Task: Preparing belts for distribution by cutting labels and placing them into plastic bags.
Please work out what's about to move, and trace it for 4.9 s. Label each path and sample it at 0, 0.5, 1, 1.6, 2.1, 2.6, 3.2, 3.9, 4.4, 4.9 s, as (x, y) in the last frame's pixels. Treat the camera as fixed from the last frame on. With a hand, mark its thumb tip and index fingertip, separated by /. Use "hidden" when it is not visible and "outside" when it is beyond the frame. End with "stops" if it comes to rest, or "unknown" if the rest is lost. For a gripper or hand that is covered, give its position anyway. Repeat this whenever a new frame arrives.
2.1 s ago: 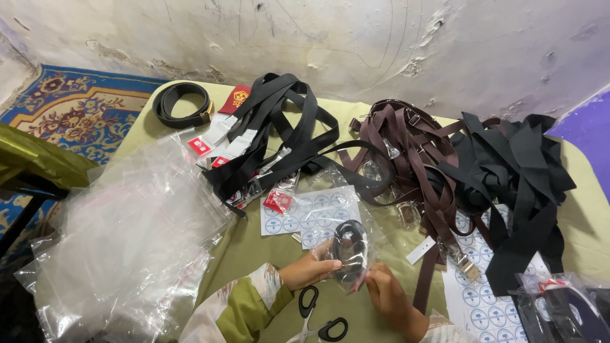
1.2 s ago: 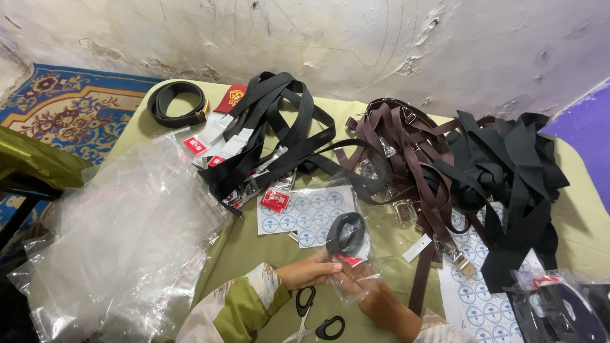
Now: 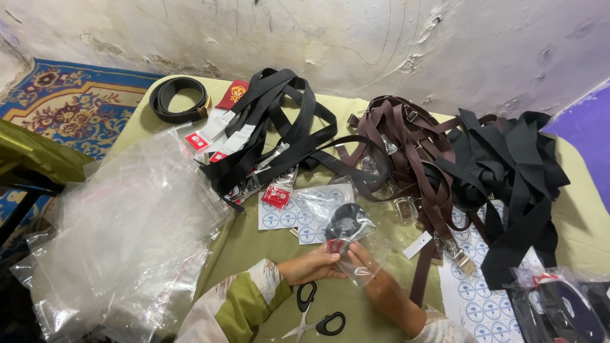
coiled black belt with red buckle: (346, 227) (348, 228) (355, 233) (342, 252) (347, 237) (341, 235) (332, 226) (331, 226) (336, 230) (341, 225)
clear plastic bag: (341, 233) (346, 233) (361, 241) (346, 242) (353, 237) (348, 238) (349, 239) (349, 242) (350, 253) (353, 255)
left hand: (339, 257)/(353, 243) (344, 265)/(357, 245) (346, 267)/(357, 263) (331, 252)/(333, 208) (341, 266)/(341, 213) (342, 275)/(348, 252) (343, 272)/(344, 221) (319, 252)/(327, 205) (335, 275)/(347, 249) (337, 275)/(335, 226)
right hand: (356, 271)/(352, 254) (355, 261)/(355, 235) (354, 275)/(353, 262) (348, 292)/(343, 275) (355, 273)/(350, 265) (341, 276)/(339, 258) (342, 254)/(329, 241) (347, 271)/(341, 247) (337, 276)/(350, 240) (344, 272)/(359, 241)

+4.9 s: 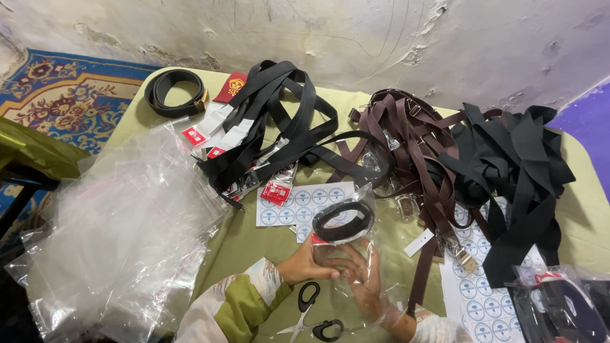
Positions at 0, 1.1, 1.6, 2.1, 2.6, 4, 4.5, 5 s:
coiled black belt with red buckle: (342, 222) (297, 193) (308, 198) (316, 200) (316, 200) (405, 242) stops
clear plastic bag: (355, 252) (335, 226) (350, 233) (352, 237) (350, 240) (450, 249) stops
small sheet of round blue labels: (307, 207) (307, 207) (307, 207) (307, 207) (307, 207) (333, 217) (313, 202) (304, 205)
black-handled scissors: (310, 320) (310, 320) (310, 320) (310, 320) (310, 320) (310, 319) (311, 322) (348, 299)
left hand: (338, 273)/(336, 223) (299, 209)/(305, 199) (305, 213)/(314, 199) (318, 227)/(320, 213) (317, 229)/(314, 219) (319, 231)/(301, 208) (292, 202)/(293, 213) (314, 226)/(311, 204)
right hand: (345, 270)/(360, 239) (385, 262)/(411, 225) (401, 245)/(411, 227) (387, 251)/(392, 228) (395, 257)/(390, 249) (335, 328)/(334, 324) (325, 332)/(323, 328) (353, 321)/(351, 285)

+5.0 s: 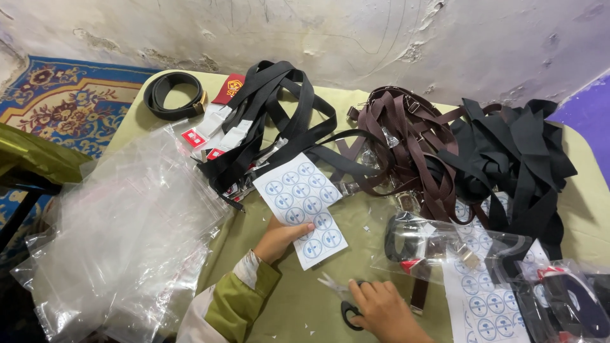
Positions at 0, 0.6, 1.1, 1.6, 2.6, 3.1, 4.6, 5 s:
small sheet of round blue labels: (302, 206) (314, 218) (323, 229) (329, 229) (329, 227) (328, 227) stops
black-handled scissors: (350, 298) (358, 264) (355, 261) stops
left hand: (314, 226)/(311, 204) (320, 231)/(317, 212) (323, 240)/(322, 218) (329, 251)/(337, 237) (330, 252)/(338, 238) (329, 251)/(337, 238) (315, 226)/(321, 216) (315, 225)/(321, 214)
right hand: (355, 320)/(352, 284) (349, 264)/(340, 251) (355, 267)/(331, 249) (358, 259)/(336, 253) (357, 260)/(336, 256) (357, 260)/(335, 255) (356, 260)/(338, 257) (355, 259)/(338, 250)

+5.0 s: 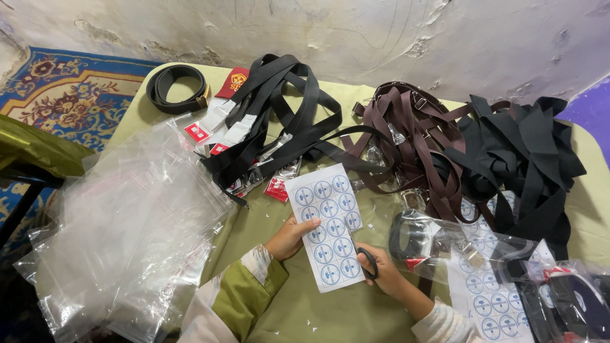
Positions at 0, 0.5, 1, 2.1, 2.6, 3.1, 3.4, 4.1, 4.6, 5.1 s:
small sheet of round blue labels: (327, 224) (326, 223) (325, 223) (332, 232) (332, 233) (332, 233) (331, 230) (331, 229) (328, 223) (346, 221)
black-handled scissors: (361, 255) (361, 256) (360, 255) (363, 256) (362, 256) (363, 255) (363, 255) (363, 254) (389, 253) (394, 253)
left hand: (319, 222)/(324, 211) (318, 222)/(323, 209) (318, 221)/(323, 210) (325, 233)/(332, 224) (324, 231)/(331, 223) (325, 234)/(331, 225) (325, 234)/(332, 224) (324, 241)/(330, 222) (322, 226)/(327, 208) (333, 242)/(341, 217)
right hand: (359, 256)/(341, 247) (358, 257)/(341, 245) (357, 257)/(340, 244) (360, 261)/(342, 251) (358, 260)/(341, 249) (358, 258)/(342, 250) (357, 257)/(342, 247) (358, 258)/(343, 246) (379, 268)/(378, 236) (385, 237)/(386, 231)

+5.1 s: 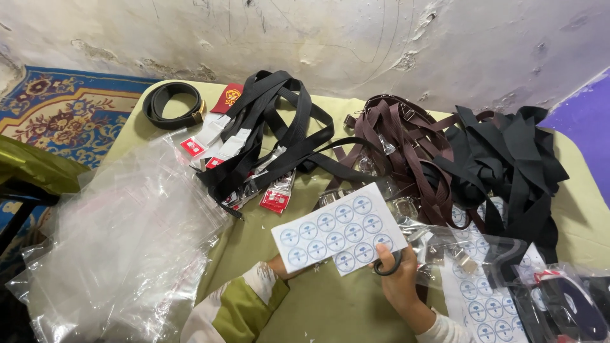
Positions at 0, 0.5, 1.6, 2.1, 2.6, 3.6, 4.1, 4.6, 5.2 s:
small sheet of round blue labels: (340, 231) (331, 214) (341, 228) (341, 227) (340, 224) stops
black-handled scissors: (388, 261) (372, 266) (349, 283) (350, 282) (349, 279) stops
left hand: (328, 251)/(335, 226) (330, 240)/(329, 250) (343, 260)/(334, 270) (344, 258)/(335, 270) (343, 258)/(337, 269) (343, 257)/(335, 270) stops
right hand: (379, 245)/(380, 239) (365, 264)/(356, 257) (340, 286)/(336, 286) (340, 285)/(336, 285) stops

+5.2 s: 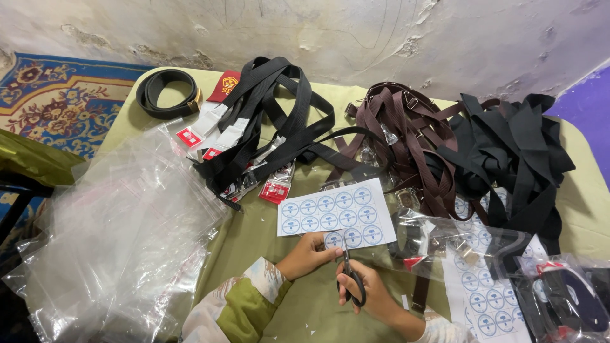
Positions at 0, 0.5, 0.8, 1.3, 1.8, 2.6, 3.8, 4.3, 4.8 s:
small sheet of round blue labels: (339, 212) (339, 212) (339, 213) (340, 216) (342, 219) (342, 219) (345, 225) (345, 221) (339, 218)
left hand: (343, 251)/(334, 258) (343, 250)/(334, 258) (342, 250)/(334, 257) (335, 236)/(320, 250) (338, 240)/(321, 253) (338, 239)/(323, 253) (340, 243)/(321, 255) (340, 244)/(323, 254) (341, 245)/(334, 247)

